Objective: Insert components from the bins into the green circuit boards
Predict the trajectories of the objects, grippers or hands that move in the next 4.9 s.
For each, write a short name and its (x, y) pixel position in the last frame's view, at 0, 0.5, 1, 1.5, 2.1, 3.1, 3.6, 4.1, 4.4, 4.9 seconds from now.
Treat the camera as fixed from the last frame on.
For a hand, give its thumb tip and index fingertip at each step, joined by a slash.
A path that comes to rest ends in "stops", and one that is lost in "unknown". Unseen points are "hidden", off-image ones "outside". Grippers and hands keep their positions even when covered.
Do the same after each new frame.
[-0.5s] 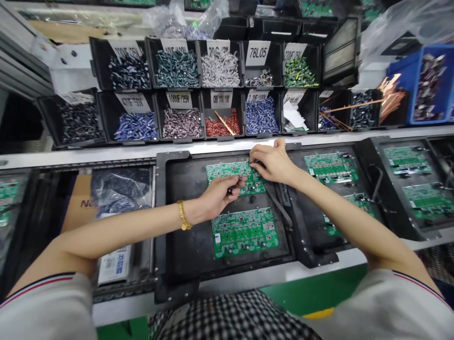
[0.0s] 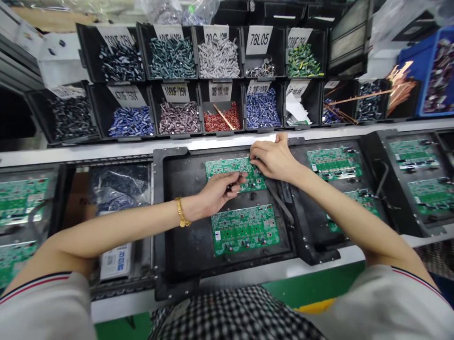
handful of purple-brown capacitors: (230, 189) (235, 189) (235, 194) (236, 197) (239, 227) (241, 226) (187, 116) hidden hidden hidden
handful of black capacitors: hidden hidden hidden hidden hidden hidden hidden hidden (82, 117) (166, 146)
left hand: (240, 175)/(245, 177) (241, 173)/(245, 180) (248, 183)/(255, 181) (243, 181)/(249, 190) (247, 218)/(257, 225) (248, 215)/(255, 221) (184, 111)/(197, 108) (88, 127)/(84, 123) (81, 114)/(79, 119) unknown
right hand: (254, 158)/(253, 159) (251, 171)/(250, 173) (259, 158)/(256, 160) (252, 180)/(250, 180) (264, 210)/(266, 210) (263, 215)/(256, 215) (267, 208)/(267, 209) (259, 210)/(268, 206) (264, 116)/(265, 120) (263, 97)/(256, 101)

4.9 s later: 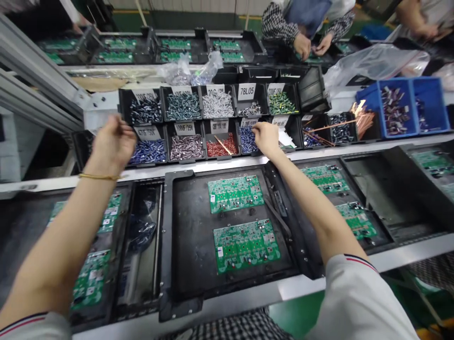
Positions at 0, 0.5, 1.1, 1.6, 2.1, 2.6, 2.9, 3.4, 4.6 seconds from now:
handful of black capacitors: (177, 170) (239, 189) (236, 197) (235, 197) (249, 213) (248, 234) (246, 225) (246, 236) (241, 230)
small blue capacitors: (254, 129) (246, 181) (251, 176) (249, 178) hidden hidden hidden hidden hidden
right hand: (254, 130)/(249, 132) (248, 183)/(242, 181) (254, 174)/(254, 178) (255, 175)/(253, 179) (266, 203)/(261, 205) (269, 219)/(266, 223) (271, 218)/(266, 224) (265, 224)/(262, 224) (268, 217)/(266, 221)

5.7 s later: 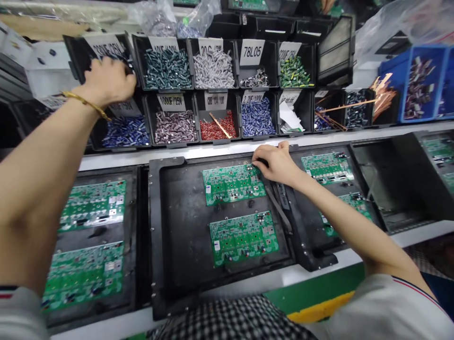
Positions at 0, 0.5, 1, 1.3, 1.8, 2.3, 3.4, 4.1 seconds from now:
handful of dark navy capacitors: (122, 68) (157, 113) (195, 162) (219, 194) (231, 204) (222, 206) (194, 229) (201, 230)
right hand: (257, 162)/(256, 165) (255, 162)/(253, 166) (254, 162)/(253, 166) (254, 165)/(251, 166) (246, 194)/(247, 193) (261, 168)/(257, 168) (211, 193)/(210, 194) (209, 204)/(212, 200)

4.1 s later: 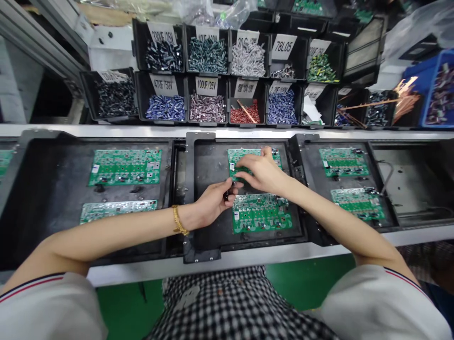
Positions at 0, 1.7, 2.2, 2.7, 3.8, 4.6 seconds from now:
handful of teal capacitors: hidden hidden hidden (197, 31) (263, 178) (259, 170)
right hand: (235, 174)/(237, 173) (241, 219)/(241, 221) (239, 218)/(242, 222) (233, 223)/(239, 224) (290, 149)/(287, 153) (283, 151)/(284, 155)

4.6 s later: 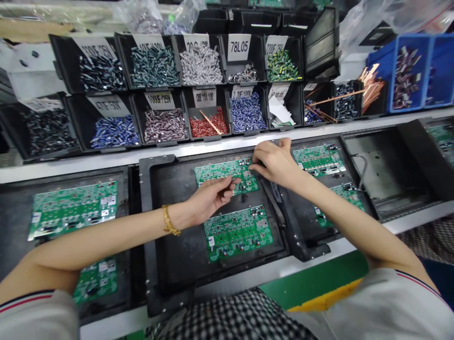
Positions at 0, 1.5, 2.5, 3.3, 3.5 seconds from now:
handful of teal capacitors: (226, 192) (205, 97) (239, 234) (237, 240) (236, 237)
left hand: (233, 178)/(240, 181) (208, 73)/(225, 81) (247, 224)/(261, 231) (244, 224)/(251, 232) (242, 223)/(250, 229)
right hand: (251, 163)/(254, 167) (271, 211)/(268, 215) (271, 218)/(269, 219) (267, 213)/(270, 217) (266, 215)/(271, 219)

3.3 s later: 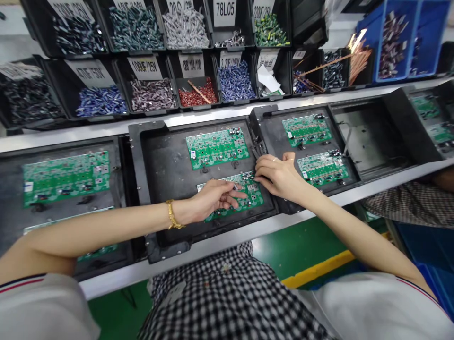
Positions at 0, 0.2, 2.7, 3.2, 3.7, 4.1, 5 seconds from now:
black tray with two green circuit boards: (50, 212) (50, 212) hidden (186, 192) stops
right hand: (256, 175)/(260, 179) (255, 176)/(260, 181) (265, 127)/(263, 131) (226, 142)/(225, 136) (218, 110)/(218, 116) (233, 122)/(234, 127) (223, 134)/(225, 139)

